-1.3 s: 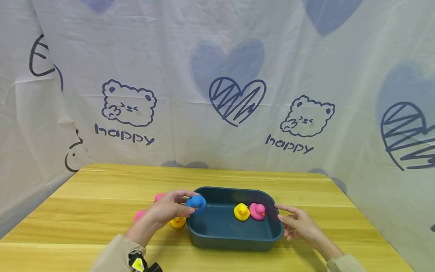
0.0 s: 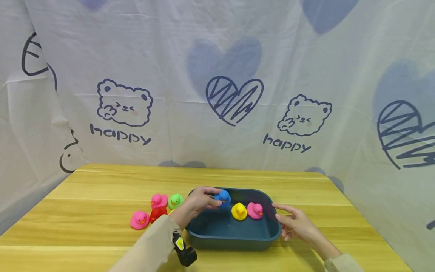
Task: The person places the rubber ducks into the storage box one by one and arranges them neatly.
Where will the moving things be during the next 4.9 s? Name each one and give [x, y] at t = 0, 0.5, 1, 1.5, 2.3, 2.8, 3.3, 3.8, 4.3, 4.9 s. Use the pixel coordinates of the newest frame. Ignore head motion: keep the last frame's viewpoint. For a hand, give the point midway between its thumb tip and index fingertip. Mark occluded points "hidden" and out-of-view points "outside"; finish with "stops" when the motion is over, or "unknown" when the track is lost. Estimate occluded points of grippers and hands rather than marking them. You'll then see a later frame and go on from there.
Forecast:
blue rubber duck: [223, 199] [226, 204] [225, 208] stops
left hand: [221, 195] [223, 201] [222, 205] [221, 205] [217, 203] [218, 195] [218, 195] [207, 191] [196, 191] [176, 190]

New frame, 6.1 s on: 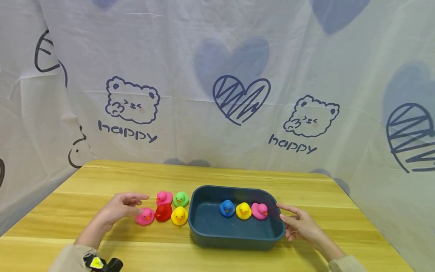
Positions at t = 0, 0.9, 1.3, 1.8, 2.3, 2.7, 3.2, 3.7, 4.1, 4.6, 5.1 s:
pink rubber duck: [145, 217] [145, 216] [145, 216] [144, 207] [154, 199] [166, 192] [185, 188] [202, 189] [212, 194] [215, 195] [215, 199]
left hand: [148, 201] [147, 210] [150, 209] [147, 202] [157, 193] [170, 187] [188, 186] [204, 188] [211, 190] stops

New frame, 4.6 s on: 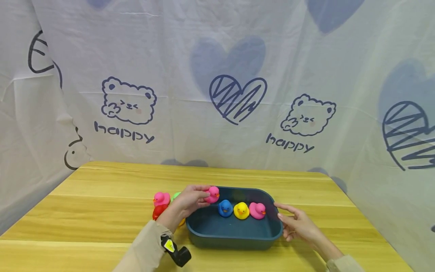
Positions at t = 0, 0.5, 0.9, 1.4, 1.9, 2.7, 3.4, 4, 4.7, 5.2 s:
pink rubber duck: [212, 195] [212, 199] [214, 203] [212, 206] [207, 208] stops
left hand: [210, 189] [210, 189] [211, 189] [210, 188] [212, 186] [209, 183] [191, 184] [176, 187] [163, 195] [162, 201]

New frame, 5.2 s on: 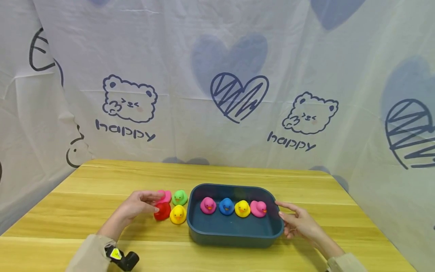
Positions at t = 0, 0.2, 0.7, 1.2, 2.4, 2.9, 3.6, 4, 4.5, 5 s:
red rubber duck: [162, 211] [162, 211] [162, 211] [163, 209] [169, 194] [187, 189] [210, 191] [217, 193] [228, 198] [240, 203]
left hand: [163, 200] [163, 203] [164, 205] [165, 203] [174, 190] [188, 188] [210, 190] [218, 192] [228, 196] [239, 201]

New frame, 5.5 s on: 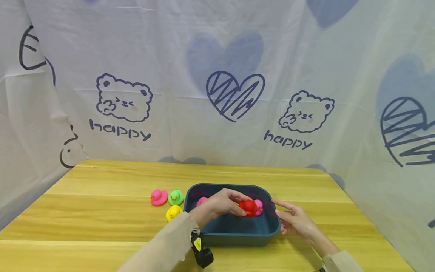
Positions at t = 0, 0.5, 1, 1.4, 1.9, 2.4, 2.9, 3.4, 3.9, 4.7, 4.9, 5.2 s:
red rubber duck: [248, 208] [254, 213] [260, 219] [262, 227] stops
left hand: [245, 204] [250, 207] [255, 213] [255, 221] [254, 224] [253, 224] [251, 222] [253, 212] [252, 202] [238, 202] [235, 201] [229, 200]

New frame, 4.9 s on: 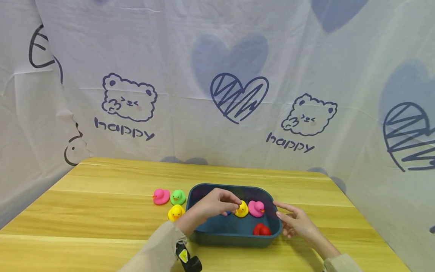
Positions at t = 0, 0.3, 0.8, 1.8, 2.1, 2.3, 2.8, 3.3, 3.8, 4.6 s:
left hand: [238, 202] [232, 201] [217, 197] [185, 194] [180, 198] [179, 200] [179, 207] [179, 209] [178, 207] [178, 201]

